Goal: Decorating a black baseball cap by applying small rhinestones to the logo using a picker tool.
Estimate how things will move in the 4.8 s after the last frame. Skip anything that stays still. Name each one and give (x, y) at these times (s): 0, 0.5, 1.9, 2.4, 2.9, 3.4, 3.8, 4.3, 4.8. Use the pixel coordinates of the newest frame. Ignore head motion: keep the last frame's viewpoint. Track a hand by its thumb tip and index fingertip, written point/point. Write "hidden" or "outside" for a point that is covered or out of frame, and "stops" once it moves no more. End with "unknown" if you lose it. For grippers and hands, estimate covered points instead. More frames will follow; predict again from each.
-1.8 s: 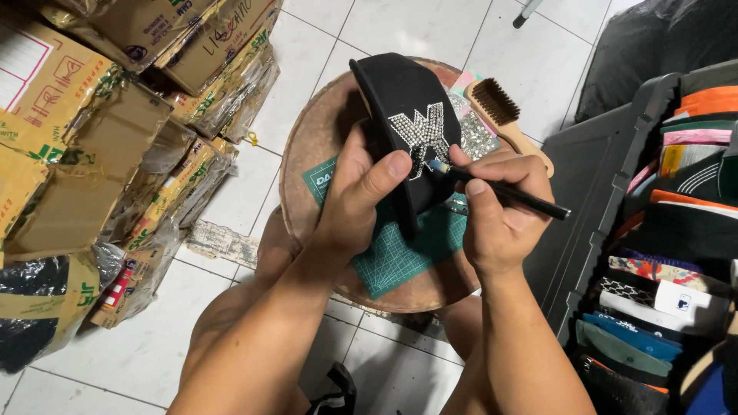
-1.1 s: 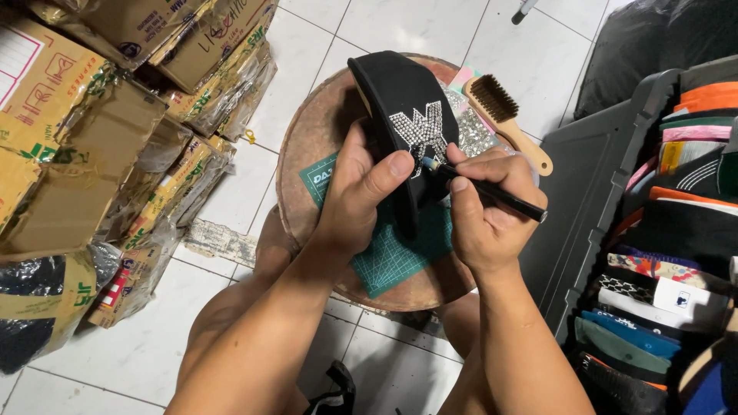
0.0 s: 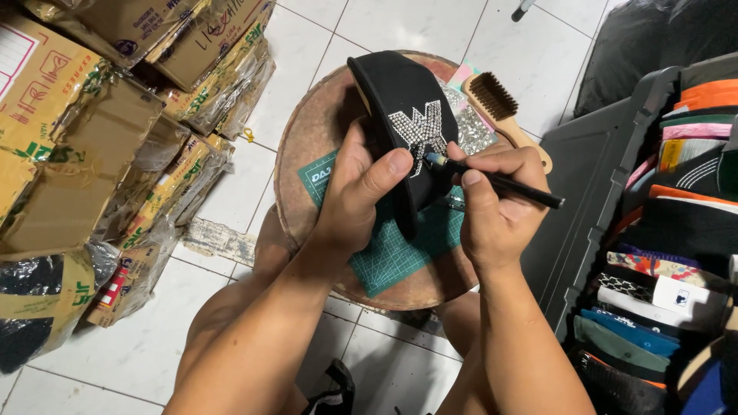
black baseball cap with rhinestone logo: (404, 126) (404, 125) (322, 86) (323, 86) (333, 88) (334, 90) (379, 114) (397, 121) (398, 120)
black rhinestone picker pen with blue tip: (494, 180) (481, 186) (425, 192) (444, 178) (437, 180) (445, 175) (516, 172) (488, 180) (476, 180)
left hand: (410, 157)/(406, 107) (412, 157)/(407, 108) (294, 103)/(298, 55) (296, 104)/(298, 56) (308, 106)/(303, 51) (314, 105)/(310, 47) (374, 139)/(373, 88) (401, 145)/(398, 95) (407, 147)/(401, 93)
right hand: (468, 166)/(470, 166) (454, 170)/(460, 168) (415, 197)/(410, 192) (434, 178)/(432, 175) (427, 179)/(421, 180) (435, 174)/(429, 172) (492, 169)/(497, 163) (461, 169)/(466, 165) (450, 170)/(455, 166)

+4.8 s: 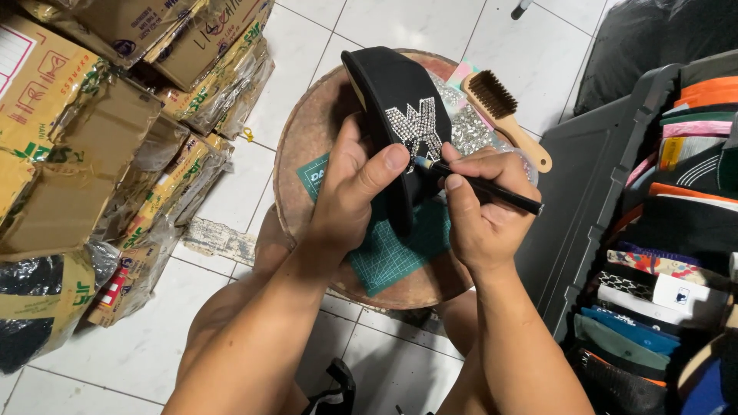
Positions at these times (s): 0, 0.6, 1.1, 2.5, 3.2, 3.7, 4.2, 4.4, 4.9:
black baseball cap with rhinestone logo: (400, 124) (401, 124) (400, 125) (328, 92) (339, 100) (379, 122) (401, 133) stops
black rhinestone picker pen with blue tip: (479, 184) (474, 185) (481, 184) (450, 182) (440, 189) (530, 174) (489, 192) (480, 194) (475, 194)
left hand: (410, 153)/(403, 97) (413, 153)/(406, 101) (411, 152)/(405, 101) (311, 107)/(314, 59) (325, 116)/(329, 63) (367, 137)/(369, 85) (405, 157)/(400, 103) stops
right hand: (452, 174)/(457, 170) (447, 172)/(451, 168) (455, 171)/(461, 169) (439, 184)/(439, 186) (430, 192)/(423, 192) (512, 173)/(516, 169) (462, 181)/(474, 180) (452, 182)/(461, 183) (446, 183)/(454, 181)

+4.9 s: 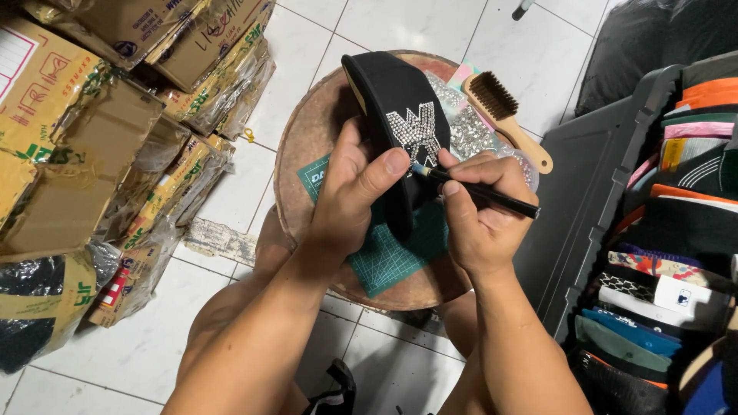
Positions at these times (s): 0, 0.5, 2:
black baseball cap with rhinestone logo: (400, 128) (400, 128) (365, 111)
black rhinestone picker pen with blue tip: (475, 190) (479, 190) (542, 166)
left hand: (409, 153)/(402, 103) (410, 153)/(403, 103) (345, 119)/(351, 80)
right hand: (446, 179)/(455, 178) (451, 178)/(458, 178) (527, 165)/(531, 162)

